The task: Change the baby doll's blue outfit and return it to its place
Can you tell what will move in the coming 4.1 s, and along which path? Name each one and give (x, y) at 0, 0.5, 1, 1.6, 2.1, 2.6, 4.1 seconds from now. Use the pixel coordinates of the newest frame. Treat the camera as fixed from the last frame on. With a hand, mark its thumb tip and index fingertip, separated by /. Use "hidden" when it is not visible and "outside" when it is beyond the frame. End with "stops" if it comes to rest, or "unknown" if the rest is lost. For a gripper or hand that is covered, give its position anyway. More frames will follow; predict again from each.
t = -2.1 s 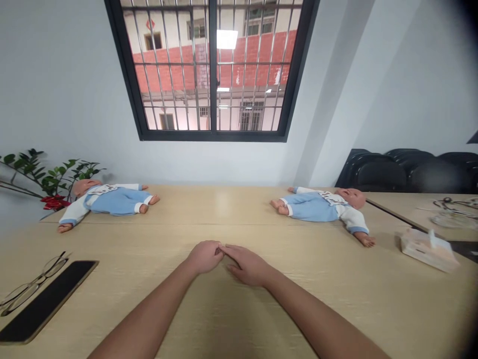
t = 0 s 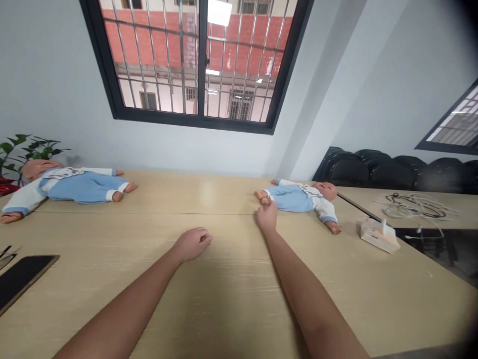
baby doll in white top: (305, 197) (299, 197) (290, 198) (247, 228) (240, 241) (233, 254) (219, 252)
blue doll overalls: (293, 198) (288, 198) (279, 200) (236, 239) (235, 260) (233, 282) (227, 280)
left hand: (211, 238)/(206, 246) (210, 238)/(205, 246) (209, 239)/(203, 247) (200, 228)/(198, 236) (208, 238)/(209, 241) (219, 225)/(223, 210) (188, 285)/(201, 240)
right hand: (261, 209)/(265, 199) (257, 203)/(262, 193) (250, 206)/(249, 206) (232, 299)/(229, 298) unknown

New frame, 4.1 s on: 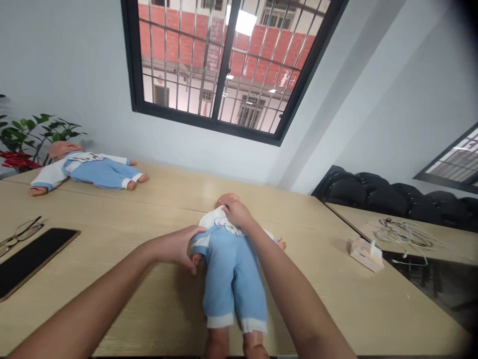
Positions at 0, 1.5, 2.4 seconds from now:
baby doll in white top: (230, 244) (250, 251) (247, 249)
blue doll overalls: (234, 267) (220, 272) (212, 271)
left hand: (195, 271)/(209, 234) (244, 224)/(249, 223) (235, 220)/(237, 224)
right hand: (223, 208)/(220, 207) (242, 224)/(239, 221) (250, 229)/(251, 233)

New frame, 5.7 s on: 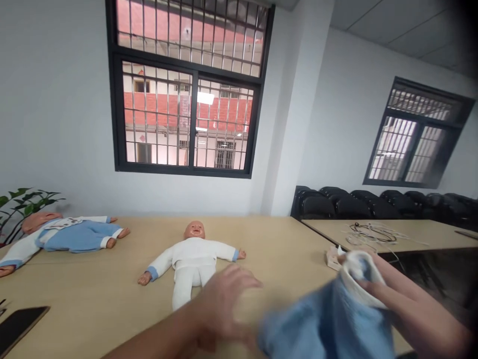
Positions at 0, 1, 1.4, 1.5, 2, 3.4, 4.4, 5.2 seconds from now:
blue doll overalls: (329, 319) (215, 296) (214, 341) (213, 342) (208, 323) (221, 308) outside (212, 327)
left hand: (254, 329)/(260, 282) outside/(200, 320) (201, 285)/(198, 274) (204, 277)/(201, 269) (203, 284)/(204, 281) (205, 294)/(214, 285) outside/(211, 358) (186, 290)/(199, 276)
right hand: (345, 268)/(333, 254) (265, 333)/(242, 317) (212, 286)/(215, 283) (210, 283)/(213, 280) (206, 272)/(206, 271) (214, 285)/(206, 277) (182, 285)/(190, 283) (198, 257)/(204, 261)

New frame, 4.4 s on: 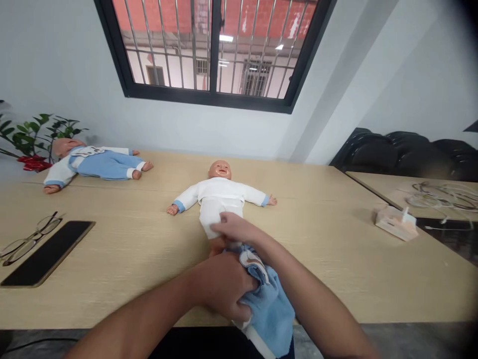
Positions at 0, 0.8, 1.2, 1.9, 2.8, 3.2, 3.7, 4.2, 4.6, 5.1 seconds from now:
baby doll in white top: (221, 201) (225, 199) (226, 195) (232, 196) (232, 194) (230, 193) (227, 202) (224, 201) (226, 203) (235, 199)
blue doll overalls: (265, 297) (244, 269) (233, 263) (221, 258) (221, 252) (222, 245) (217, 219) (219, 216) (222, 213) (221, 221)
left hand: (248, 314)/(244, 293) (216, 233)/(231, 222) (215, 222)/(215, 219) (211, 209)/(203, 199) (220, 221)/(219, 199) (204, 216)/(202, 198) (193, 247)/(183, 235) (188, 253)/(178, 246) (195, 259)/(187, 253) (193, 229)/(183, 231)
right hand: (212, 226)/(220, 226) (230, 203)/(235, 206) (232, 201)/(237, 203) (229, 211)/(221, 203) (238, 197)/(216, 206) (236, 214)/(227, 206) (223, 187)/(224, 179) (235, 186)/(236, 177) (204, 250)/(208, 245) (239, 203)/(239, 197)

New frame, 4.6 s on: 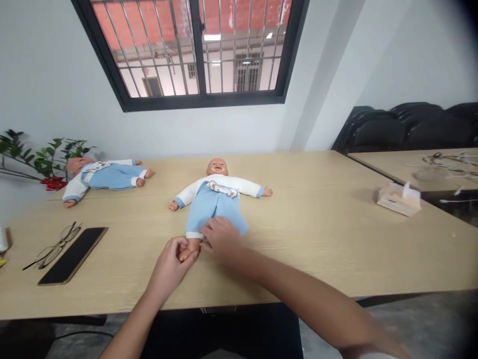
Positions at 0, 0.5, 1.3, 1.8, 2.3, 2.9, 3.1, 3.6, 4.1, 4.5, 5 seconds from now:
blue doll overalls: (216, 207) (218, 215) (226, 223) (222, 222) (225, 219) (225, 222) (229, 222) (223, 210) (233, 230) (237, 227) (236, 213)
left hand: (195, 250)/(188, 246) (189, 224)/(182, 227) (229, 212)/(224, 204) (224, 211)/(226, 206) (224, 206)/(227, 204) (226, 209)/(230, 203) (231, 233)/(236, 210) (225, 206)/(227, 194) (226, 236)/(238, 236) (226, 228)/(235, 220) (226, 210)/(232, 211)
right hand: (202, 242)/(205, 237) (232, 197)/(233, 192) (234, 202)/(235, 205) (231, 208)/(229, 208) (236, 209)/(230, 212) (231, 212)/(224, 210) (233, 209)/(226, 209) (237, 221)/(251, 232) (250, 192)/(242, 198) (241, 196)/(240, 187) (237, 202)/(243, 185)

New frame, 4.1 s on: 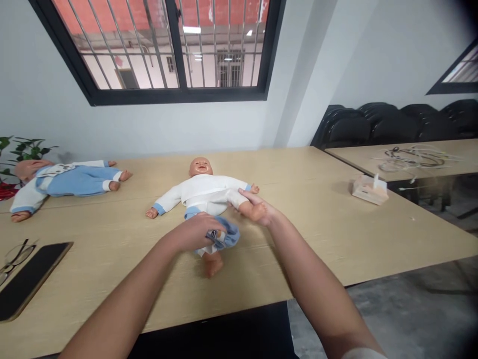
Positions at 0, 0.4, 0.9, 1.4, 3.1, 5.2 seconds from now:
baby doll in white top: (205, 194) (205, 193) (204, 191) (204, 191) (206, 196) (204, 209)
blue doll overalls: (220, 232) (224, 228) (222, 215) (225, 211) (215, 217) hidden
left hand: (212, 239)/(226, 239) (212, 231)/(221, 222) (211, 213)/(217, 213) (217, 216)/(214, 194) unknown
right hand: (235, 190)/(228, 197) (226, 196)/(226, 186) (222, 202)/(228, 184) (223, 192)/(215, 192) (225, 222)/(227, 205) unknown

